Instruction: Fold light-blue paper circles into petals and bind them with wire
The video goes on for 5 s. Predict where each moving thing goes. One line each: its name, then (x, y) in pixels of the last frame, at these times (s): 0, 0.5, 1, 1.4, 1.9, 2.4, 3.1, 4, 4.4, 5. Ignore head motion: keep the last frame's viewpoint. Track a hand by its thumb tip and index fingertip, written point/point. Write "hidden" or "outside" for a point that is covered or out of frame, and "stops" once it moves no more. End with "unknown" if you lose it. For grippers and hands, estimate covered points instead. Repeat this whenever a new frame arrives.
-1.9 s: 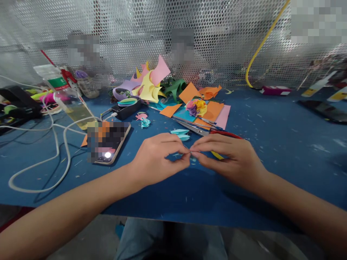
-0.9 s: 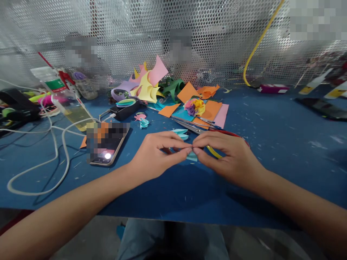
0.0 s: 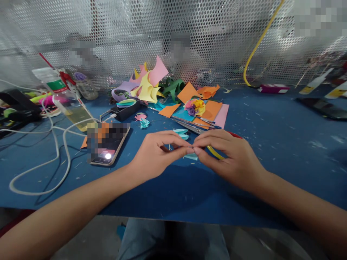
light-blue pleated paper petal: (191, 155) (192, 158) (191, 160) (191, 154) (190, 159) (187, 153) (192, 149) (188, 153) (192, 150) (194, 147)
left hand: (192, 149)/(193, 150) (195, 156)/(188, 155) (191, 152)/(191, 152) (187, 150)/(186, 145) (189, 157)/(184, 153) (188, 158)/(188, 153) (186, 149)/(190, 150) (190, 158)/(183, 157) (194, 155)/(187, 149) (191, 152)/(187, 146)
right hand: (196, 149)/(195, 153) (194, 154)/(192, 157) (196, 149)/(197, 155) (196, 150)/(198, 155) (192, 153)/(193, 159) (192, 154)/(191, 158) (196, 144)/(197, 150) (190, 153)/(191, 159) (197, 148)/(192, 146) (199, 149)/(196, 148)

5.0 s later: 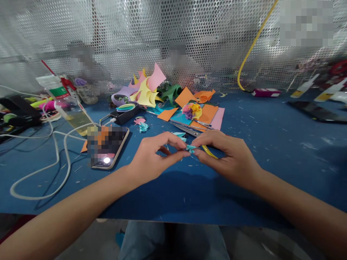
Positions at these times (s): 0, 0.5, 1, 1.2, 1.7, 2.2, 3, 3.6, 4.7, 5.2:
light-blue pleated paper petal: (191, 149) (188, 152) (187, 145) (187, 146) (185, 148) (185, 147) (183, 168) (178, 180) stops
left hand: (188, 154)/(184, 149) (189, 157)/(185, 151) (184, 152)/(181, 142) (182, 153)/(183, 142) (182, 153)/(184, 141) (185, 153)/(184, 141) (183, 159)/(183, 160) (178, 171)/(180, 174) (172, 173)/(174, 180) (171, 174)/(172, 179)
right hand: (195, 151)/(193, 150) (193, 152)/(192, 154) (191, 150)/(188, 150) (190, 152)/(187, 151) (188, 152)/(186, 151) (185, 155)/(185, 153) (185, 158)/(184, 156) (185, 171)/(182, 173) (184, 173)/(182, 176) (187, 175)/(185, 178)

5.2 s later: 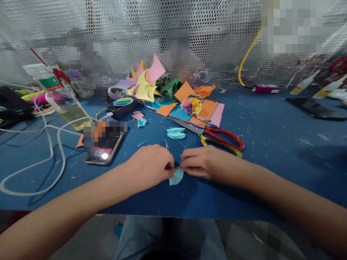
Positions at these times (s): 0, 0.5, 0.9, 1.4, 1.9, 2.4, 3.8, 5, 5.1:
light-blue pleated paper petal: (176, 176) (176, 177) (176, 176) (176, 177) (184, 142) (188, 144) (185, 149) (189, 150) (189, 150)
right hand: (185, 171)/(183, 174) (185, 172)/(179, 173) (187, 171)/(184, 173) (186, 166)/(182, 166) (190, 143)/(186, 143) (190, 146)/(185, 145) (187, 147)/(188, 150) (193, 147)/(191, 150) (192, 147)/(190, 150)

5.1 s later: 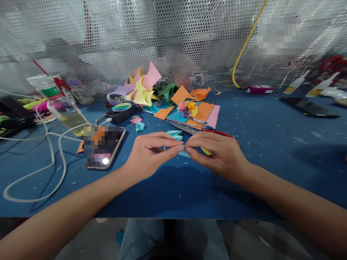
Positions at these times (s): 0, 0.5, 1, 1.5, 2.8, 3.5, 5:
left hand: (182, 149)/(185, 145) (183, 153)/(189, 150) (182, 153)/(182, 154) (181, 152)/(186, 149) (183, 146)/(180, 143) (187, 157)/(174, 149) (177, 149)/(177, 148)

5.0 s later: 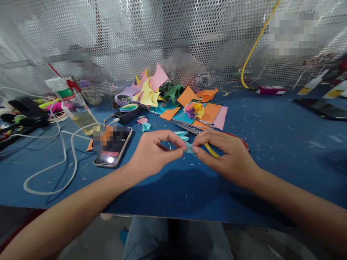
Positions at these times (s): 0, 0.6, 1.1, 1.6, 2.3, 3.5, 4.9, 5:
light-blue pleated paper petal: (189, 148) (188, 156) (189, 145) (168, 128) (147, 129) stops
light-blue folded paper circle: (184, 139) (184, 139) (184, 139) (184, 139) (178, 140) (189, 132) (180, 158) (181, 166)
left hand: (185, 149)/(185, 148) (189, 158)/(187, 153) (186, 146)/(183, 143) (164, 126)/(166, 121) (175, 144)/(176, 141) (180, 135)/(178, 127) (183, 151)/(183, 154) (181, 158)/(182, 161)
right hand: (194, 149)/(194, 151) (191, 154)/(189, 157) (191, 151)/(189, 133) (196, 142)/(191, 131) (186, 145)/(182, 142) (186, 138)/(186, 128) (185, 151)/(185, 154) (185, 157)/(185, 161)

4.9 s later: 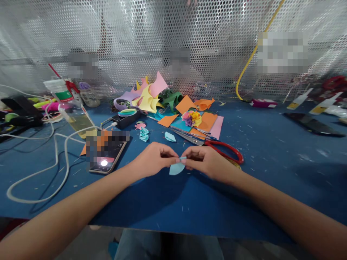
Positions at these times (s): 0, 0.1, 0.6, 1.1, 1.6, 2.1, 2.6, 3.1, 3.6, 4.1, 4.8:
light-blue folded paper circle: (177, 167) (178, 175) (179, 177) (179, 178) (179, 178) (180, 177) (180, 177) (180, 178) (179, 177) (179, 172) (182, 159)
left hand: (181, 160)/(180, 163) (179, 167)/(179, 170) (176, 170)/(176, 174) (176, 171)/(175, 176) (174, 172)/(174, 178) (175, 173)/(171, 179) (177, 173)/(173, 177) (177, 173)/(173, 178) (176, 170)/(174, 173) (177, 165)/(176, 165) (180, 158)/(183, 159)
right hand: (182, 161)/(182, 162) (182, 166)/(182, 170) (182, 170)/(176, 169) (184, 172)/(180, 172) (184, 174)/(180, 174) (188, 171)/(186, 174) (185, 170)/(179, 165) (186, 175)/(184, 175) (186, 167)/(181, 164) (186, 165)/(182, 166) (185, 159)/(185, 158)

